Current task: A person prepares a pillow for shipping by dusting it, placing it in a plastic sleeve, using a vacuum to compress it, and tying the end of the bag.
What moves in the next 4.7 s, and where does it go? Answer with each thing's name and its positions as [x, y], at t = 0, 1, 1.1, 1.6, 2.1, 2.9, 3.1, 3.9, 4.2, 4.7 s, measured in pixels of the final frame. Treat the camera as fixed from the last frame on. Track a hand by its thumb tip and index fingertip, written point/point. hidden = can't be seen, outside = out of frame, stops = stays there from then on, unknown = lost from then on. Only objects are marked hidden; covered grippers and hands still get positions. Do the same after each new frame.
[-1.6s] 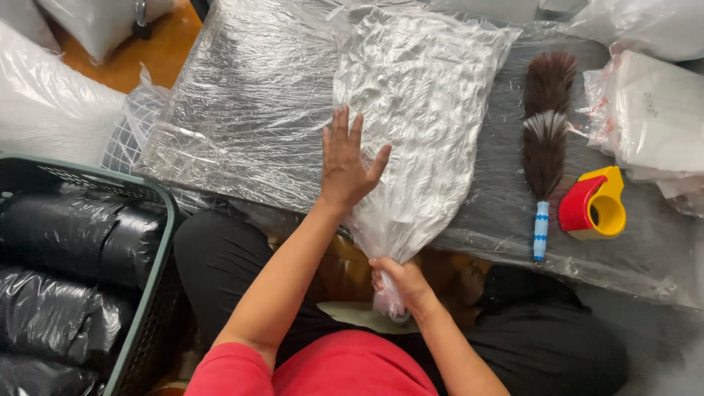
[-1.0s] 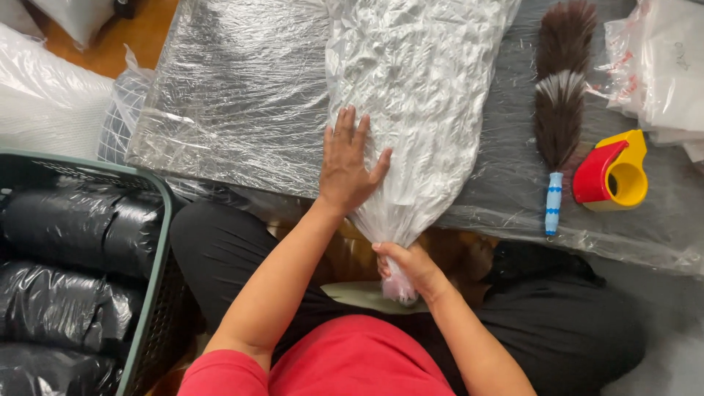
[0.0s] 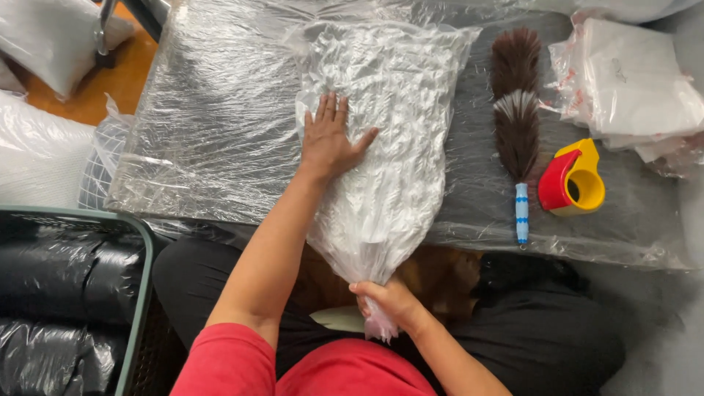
white pillow in clear plastic bag: [380, 143] [375, 156] [376, 158] [375, 152] [373, 142] [375, 135] stops
left hand: [377, 132]/[341, 97] [421, 160]/[392, 111] [422, 159]/[393, 110] [421, 158]/[392, 108] [419, 157]/[390, 109] stops

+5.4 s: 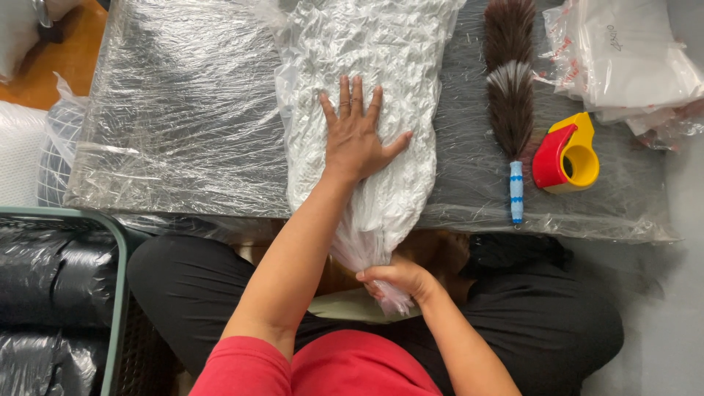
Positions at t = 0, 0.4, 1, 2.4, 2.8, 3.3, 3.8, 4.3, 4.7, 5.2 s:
white pillow in clear plastic bag: [363, 116] [363, 115] [363, 115] [366, 115] [375, 116] [372, 115] [372, 108] [369, 103] stops
left hand: [409, 135]/[376, 87] [410, 136]/[376, 87] [412, 136]/[378, 91] [373, 93]/[350, 66] [318, 51]/[298, 93] [326, 60]/[308, 91] [344, 46]/[320, 18] [448, 215]/[421, 201] [450, 217]/[412, 203] [455, 221]/[410, 206]
right hand: [365, 276]/[368, 280] [364, 275]/[365, 278] [360, 276]/[377, 282] [362, 272]/[379, 280] [364, 268]/[383, 281] [361, 273]/[364, 276] [354, 271]/[365, 274] [354, 265]/[356, 264] [357, 264]/[350, 252] [353, 262]/[348, 249]

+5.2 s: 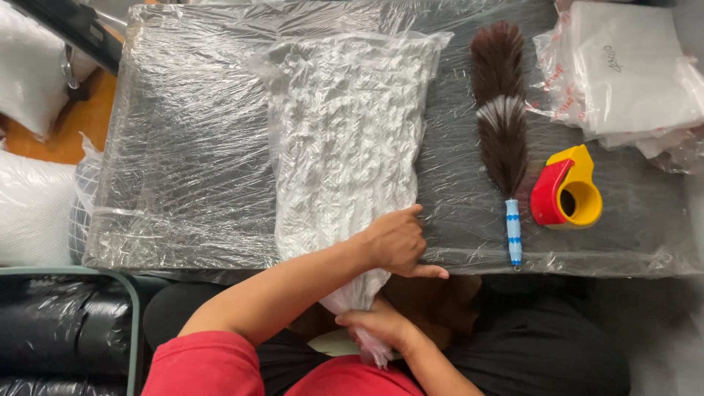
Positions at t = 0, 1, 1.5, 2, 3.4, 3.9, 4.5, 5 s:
white pillow in clear plastic bag: [350, 154] [329, 193] [321, 193] [319, 198] [359, 158] [355, 157] [343, 155] [343, 156]
left hand: [444, 276]/[399, 257] [320, 233]/[297, 195] [289, 272]/[277, 257] [296, 272]/[285, 262] [348, 68]/[301, 47] [344, 58]/[301, 46] [434, 61]/[416, 29] [419, 107]/[406, 73]
right hand: [347, 319]/[343, 302] [336, 327]/[352, 341] [341, 326]/[357, 336] [338, 332]/[357, 343] [352, 310]/[348, 292] [349, 310]/[351, 278] [350, 321]/[375, 279] [344, 317]/[344, 307]

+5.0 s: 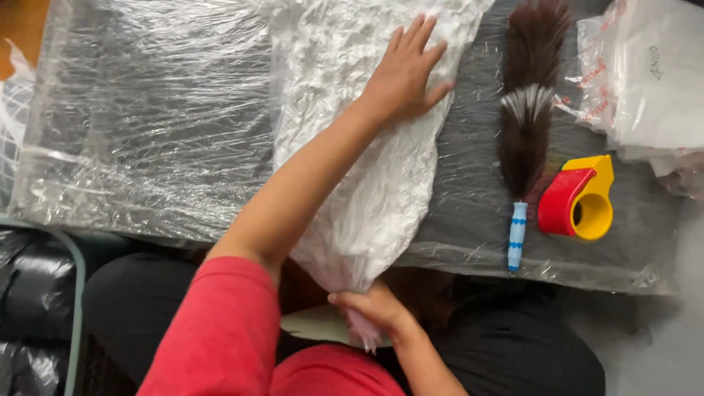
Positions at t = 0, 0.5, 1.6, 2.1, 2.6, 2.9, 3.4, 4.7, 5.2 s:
white pillow in clear plastic bag: [357, 126] [352, 167] [360, 175] [364, 173] [366, 167] [365, 168] [369, 164] [381, 156] [378, 152]
left hand: [450, 84]/[442, 40] [341, 233]/[311, 186] [312, 249]/[325, 221] [321, 257]/[319, 234] [308, 257]/[356, 236] [364, 278]/[376, 305] [374, 287]/[379, 270] [400, 328]/[389, 301] [400, 331]/[393, 333]
right hand: [338, 300]/[337, 288] [336, 309]/[346, 317] [359, 307]/[376, 323] [356, 310]/[368, 318] [358, 313]/[371, 322] [357, 313]/[371, 324] [358, 307]/[372, 318] [349, 317]/[358, 333] [384, 273]/[355, 287]

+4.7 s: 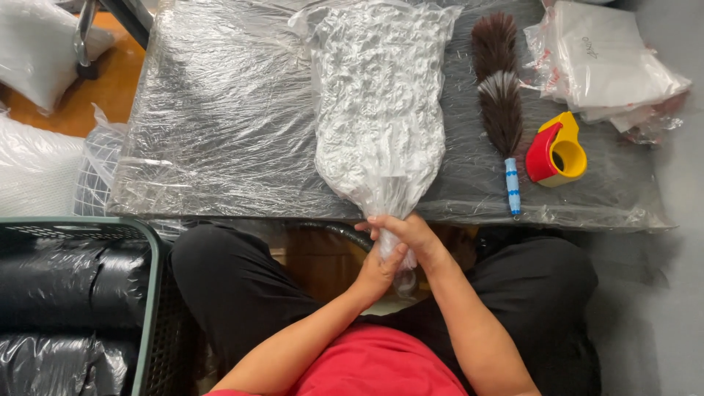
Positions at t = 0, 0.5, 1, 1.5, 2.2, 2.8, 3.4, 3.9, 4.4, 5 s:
white pillow in clear plastic bag: [381, 101] [378, 102] [382, 104] [392, 91] [378, 92] [373, 88] [372, 84] [373, 83] [366, 81] [377, 86]
grey vacuum hose nozzle: [403, 279] [396, 286] [393, 290] [388, 282] [374, 272] [367, 264] [366, 266] [368, 262] [374, 262] [374, 263]
left hand: [409, 245]/[400, 240] [409, 245]/[405, 258] [409, 246]/[404, 265] [370, 233]/[397, 245] [389, 253]/[366, 233] [385, 256]/[355, 234] [383, 272]/[368, 248] [383, 282]/[375, 274] [386, 291]/[377, 279] [394, 285]/[384, 277]
right hand: [366, 220]/[374, 237] [391, 197]/[370, 219] [378, 216]/[382, 228] [385, 182]/[389, 192] [374, 165]/[371, 177] [374, 154]/[364, 165] [371, 155]/[363, 162] [372, 154]/[367, 163] [376, 147]/[375, 156] [385, 138]/[390, 147]

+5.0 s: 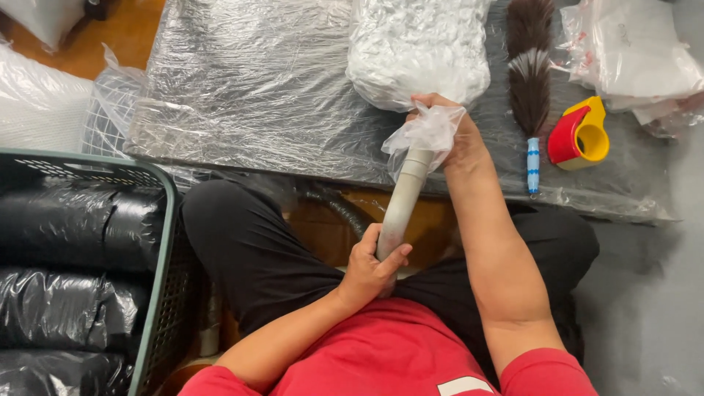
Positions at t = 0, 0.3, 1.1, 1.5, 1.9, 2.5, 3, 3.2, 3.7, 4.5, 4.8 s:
white pillow in clear plastic bag: [419, 42] [429, 37] [435, 47] [436, 53] [441, 56] [421, 94] [372, 87] [375, 78] [358, 117] [372, 76] [382, 75]
grey vacuum hose nozzle: [394, 227] [398, 226] [351, 243] hidden hidden hidden hidden hidden hidden hidden hidden
left hand: [413, 249]/[402, 241] [413, 252]/[403, 244] [341, 235]/[362, 244] [418, 195]/[413, 200] [407, 182]/[406, 197] [405, 104]/[383, 104] [452, 162]/[449, 134] [298, 254]/[304, 248] outside outside outside
right hand: [419, 100]/[423, 110] [428, 90]/[436, 103] [441, 146]/[437, 149] [437, 161]/[440, 142] [442, 169]/[448, 155] [430, 222]/[436, 197] [386, 187]/[405, 192] [402, 185]/[411, 188] [407, 173]/[402, 168] [406, 178]/[405, 183] [408, 176]/[406, 178]

